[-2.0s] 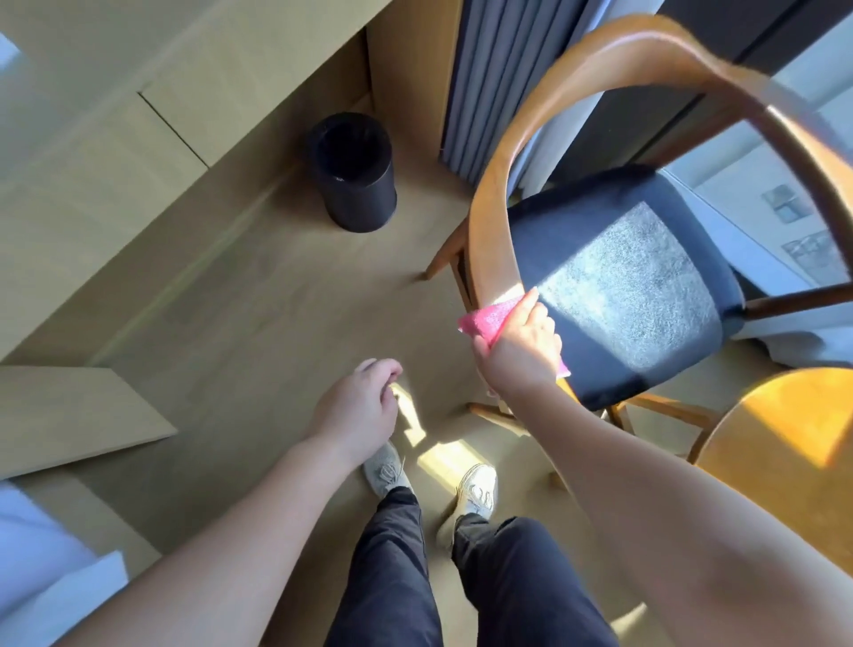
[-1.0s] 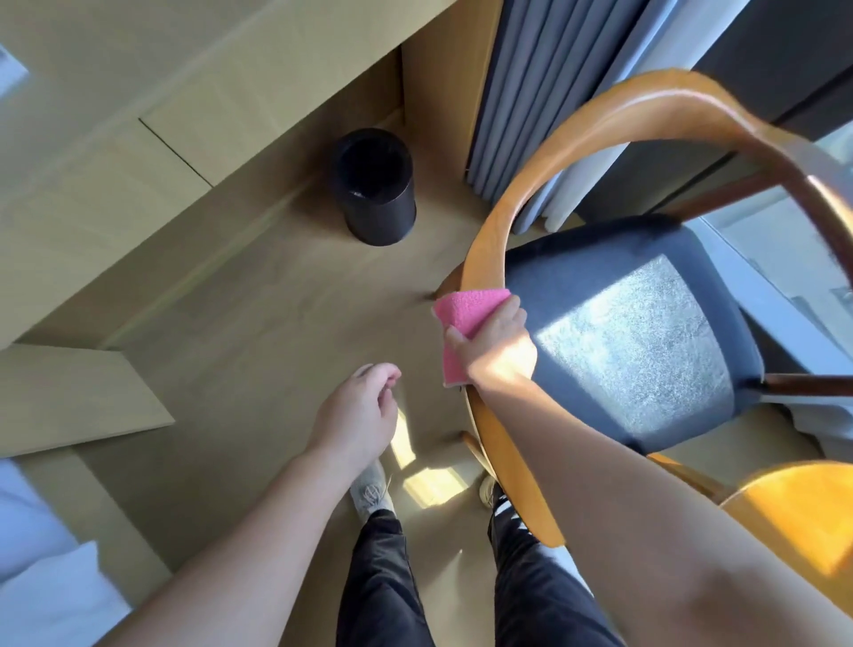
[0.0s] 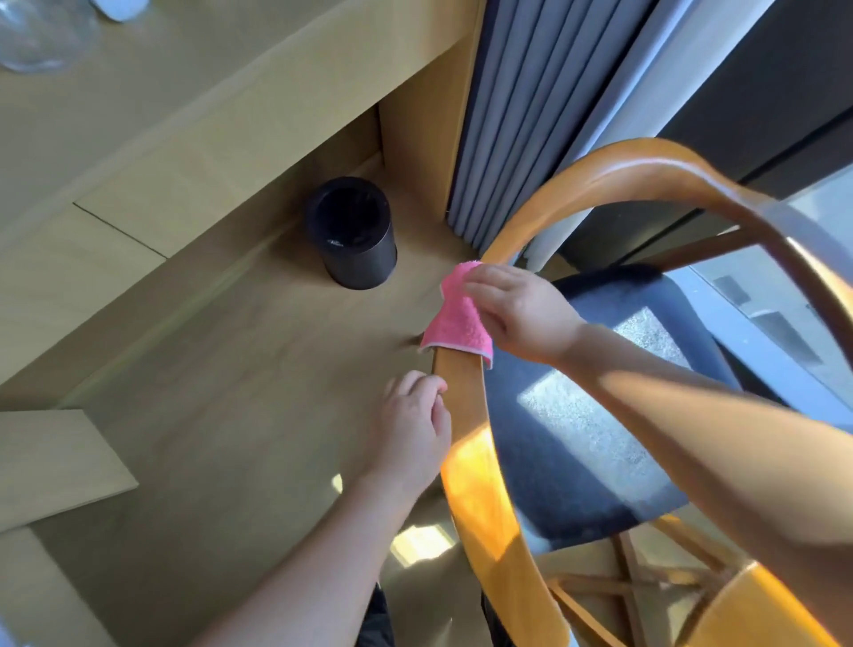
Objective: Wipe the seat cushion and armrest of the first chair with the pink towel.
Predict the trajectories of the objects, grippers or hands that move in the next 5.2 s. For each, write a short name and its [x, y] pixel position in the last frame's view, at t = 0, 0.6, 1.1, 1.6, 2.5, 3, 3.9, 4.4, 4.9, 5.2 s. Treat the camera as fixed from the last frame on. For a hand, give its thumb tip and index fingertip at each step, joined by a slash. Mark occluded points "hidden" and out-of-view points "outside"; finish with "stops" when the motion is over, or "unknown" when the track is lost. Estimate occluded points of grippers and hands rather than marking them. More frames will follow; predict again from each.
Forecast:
pink towel: [460, 315] [511, 234] [579, 178] [578, 191] [616, 173] [653, 173] [691, 191] [735, 214] [783, 249] [784, 246]
left hand: [431, 400]/[443, 391] [464, 382]/[468, 384] [467, 383]/[469, 380] [517, 246]/[494, 215] [529, 251]/[515, 200] [572, 221]/[603, 160] [676, 159]/[668, 133] [676, 162]/[672, 133] [679, 170]/[678, 148] [699, 206]/[749, 183]
right hand: [487, 297]/[463, 287] [452, 272]/[474, 279] [517, 183]/[543, 202] [562, 164]/[566, 156] [633, 125]/[629, 143] [681, 133]/[667, 157] [716, 167]/[708, 188] [766, 184]/[758, 208] [775, 257]/[799, 217] [767, 261]/[810, 208]

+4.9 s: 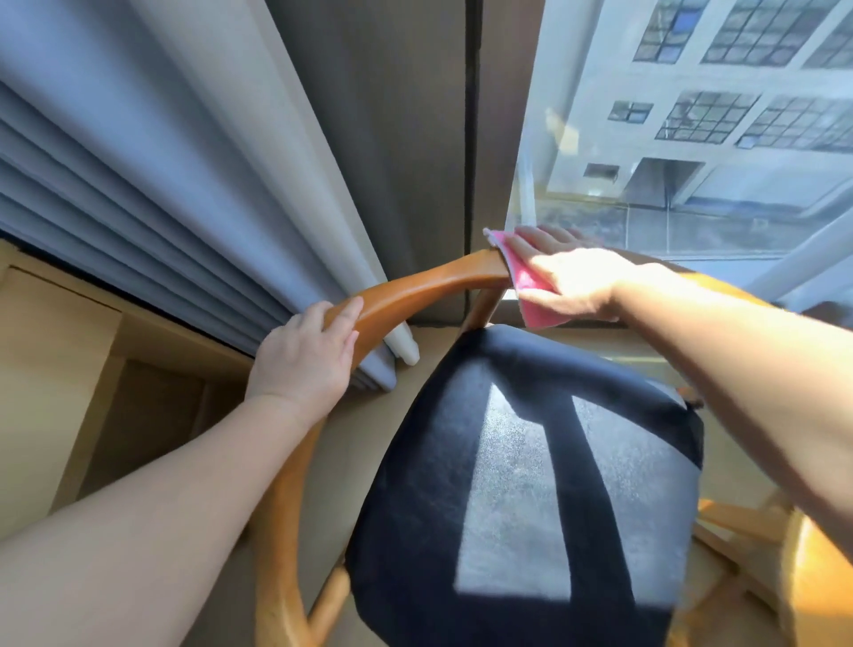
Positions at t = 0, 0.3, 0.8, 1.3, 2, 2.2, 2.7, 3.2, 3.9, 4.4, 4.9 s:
pink towel: [528, 276] [527, 273] [539, 276] [665, 305] [719, 327] [755, 346] [792, 400] [632, 448] [441, 506] [289, 492] [342, 366]
left hand: [357, 334]/[352, 298] [417, 325]/[437, 272] [471, 325]/[496, 251] [473, 323]/[495, 253] [612, 359]/[664, 284] [611, 360]/[660, 285] [600, 374]/[633, 306] [402, 470]/[423, 411] outside/[271, 635] outside/[273, 634] outside/[270, 639]
right hand: [528, 290]/[514, 241] [527, 296]/[514, 229] [533, 293]/[529, 227] [653, 322]/[678, 261] [702, 341]/[744, 276] [735, 359]/[780, 301] [802, 432]/[797, 412] [608, 445]/[621, 421] [441, 516]/[439, 481] [261, 537]/[304, 461] [286, 369]/[372, 346]

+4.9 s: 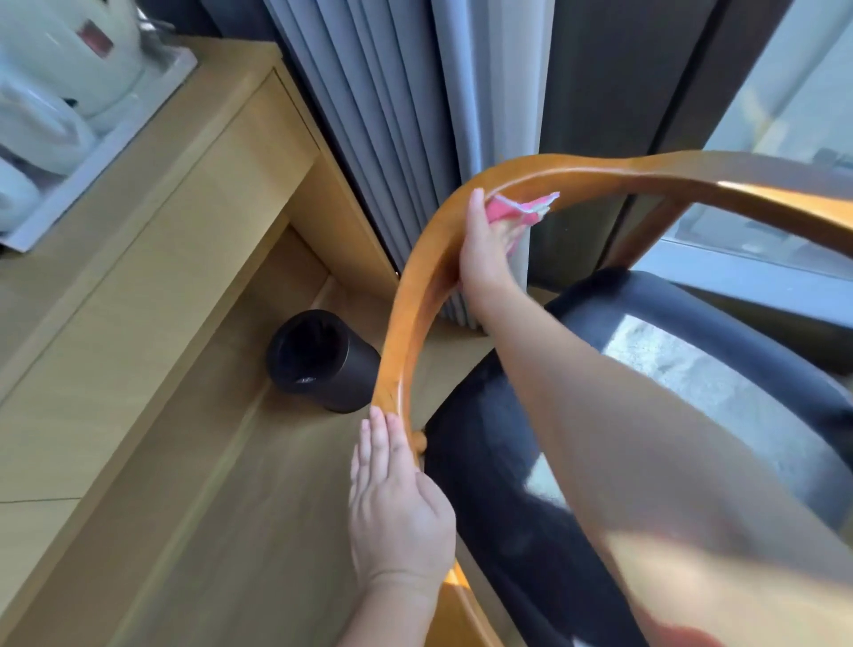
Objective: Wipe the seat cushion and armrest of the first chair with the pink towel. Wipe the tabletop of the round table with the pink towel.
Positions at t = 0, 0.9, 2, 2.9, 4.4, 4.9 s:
pink towel: [512, 211] [457, 273] outside hidden hidden hidden
left hand: [406, 472]/[384, 410] [407, 469]/[387, 409] outside unknown
right hand: [470, 187]/[541, 209] [444, 252]/[469, 240] outside/[401, 616] unknown

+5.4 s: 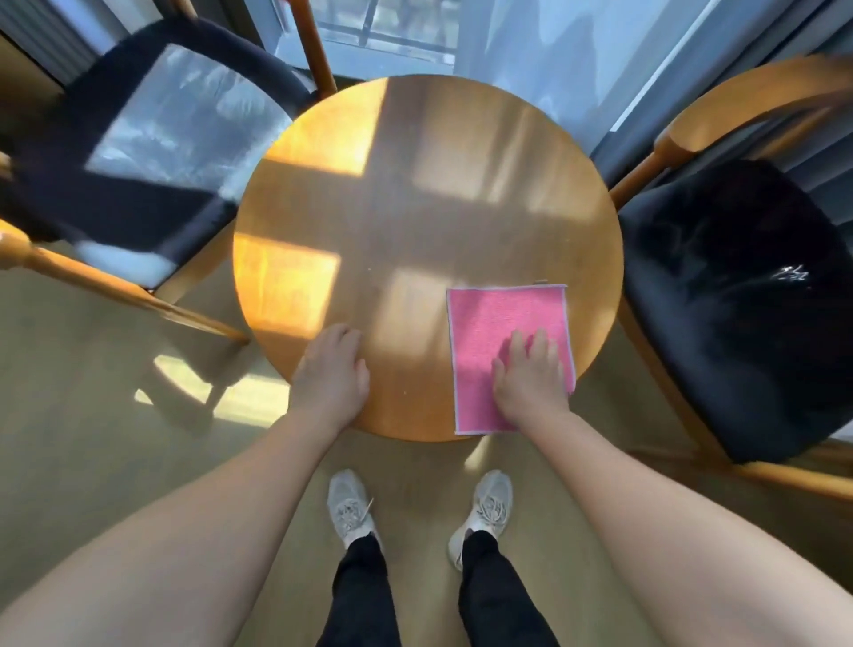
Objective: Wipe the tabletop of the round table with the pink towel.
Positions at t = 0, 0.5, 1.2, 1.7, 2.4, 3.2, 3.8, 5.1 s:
pink towel: [510, 355] [515, 304] [458, 308] [442, 384] [444, 246] [408, 267] [384, 379] [343, 199]
left hand: [361, 359]/[358, 332] [352, 342]/[346, 313] [349, 345]/[346, 316] [347, 350]/[347, 316] [344, 346]/[348, 315] [320, 349]/[329, 317] [259, 356]/[266, 318] [247, 363]/[270, 313]
right hand: [499, 355]/[521, 329] [477, 291]/[502, 261] [422, 308]/[428, 278] [410, 401]/[408, 364] [405, 225]/[416, 196] [369, 290]/[368, 255] [344, 419]/[342, 380] [304, 209]/[309, 178]

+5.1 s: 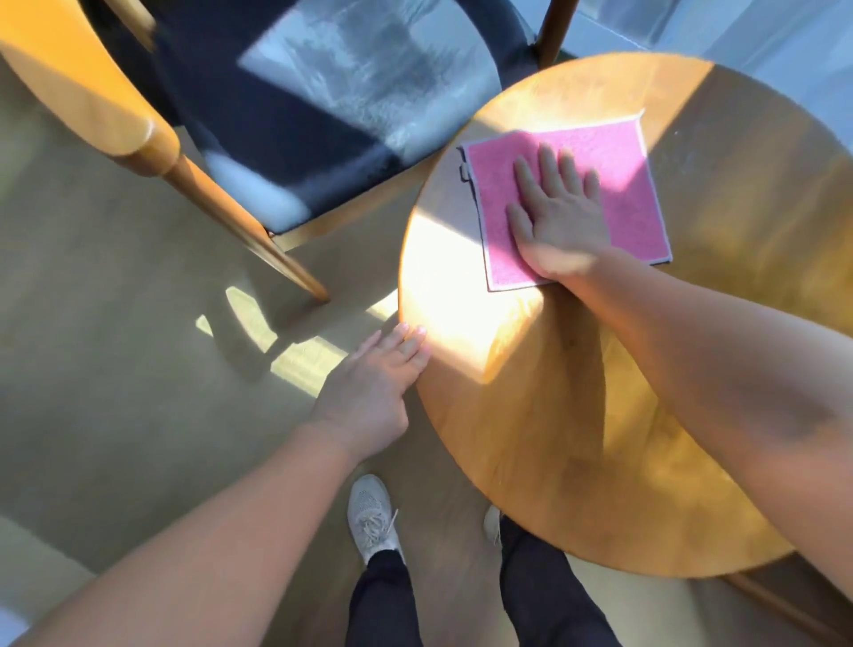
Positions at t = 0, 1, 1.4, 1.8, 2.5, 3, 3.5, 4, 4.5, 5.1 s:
pink towel: [562, 201] [474, 266] [522, 146] [573, 148] [657, 203] [592, 115] [719, 201] [737, 300] [698, 173] [777, 167]
left hand: [387, 381]/[433, 326] [315, 397]/[341, 348] [439, 306]/[445, 274] [500, 273]/[484, 235] [504, 275]/[492, 236] [505, 273]/[492, 235] [505, 274]/[490, 236] [585, 264]/[579, 215] [604, 258]/[579, 217] [603, 260]/[577, 220]
right hand: [511, 201]/[522, 159] [404, 284]/[400, 242] [462, 145]/[462, 109] [527, 145]/[532, 105] [601, 186]/[621, 146] [534, 95]/[548, 56] [669, 175]/[700, 141] [687, 273]/[719, 235] [650, 153]/[668, 114] [739, 136]/[769, 106]

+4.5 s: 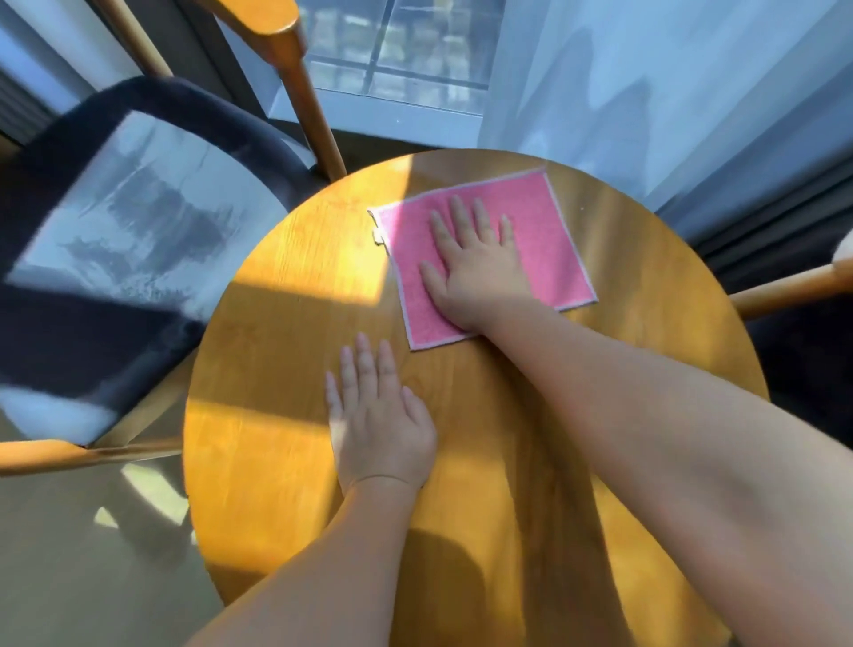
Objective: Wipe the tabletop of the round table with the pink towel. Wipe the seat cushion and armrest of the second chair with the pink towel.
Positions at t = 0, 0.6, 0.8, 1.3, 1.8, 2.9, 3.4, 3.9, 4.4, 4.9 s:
pink towel: [482, 257] [558, 224] [628, 264] [702, 454] [575, 330] [695, 619] hidden hidden hidden hidden
right hand: [423, 258]/[435, 210] [508, 209]/[530, 170] [576, 247]/[605, 209] [684, 432]/[733, 401] [510, 310]/[549, 264] [722, 610]/[755, 600] unknown

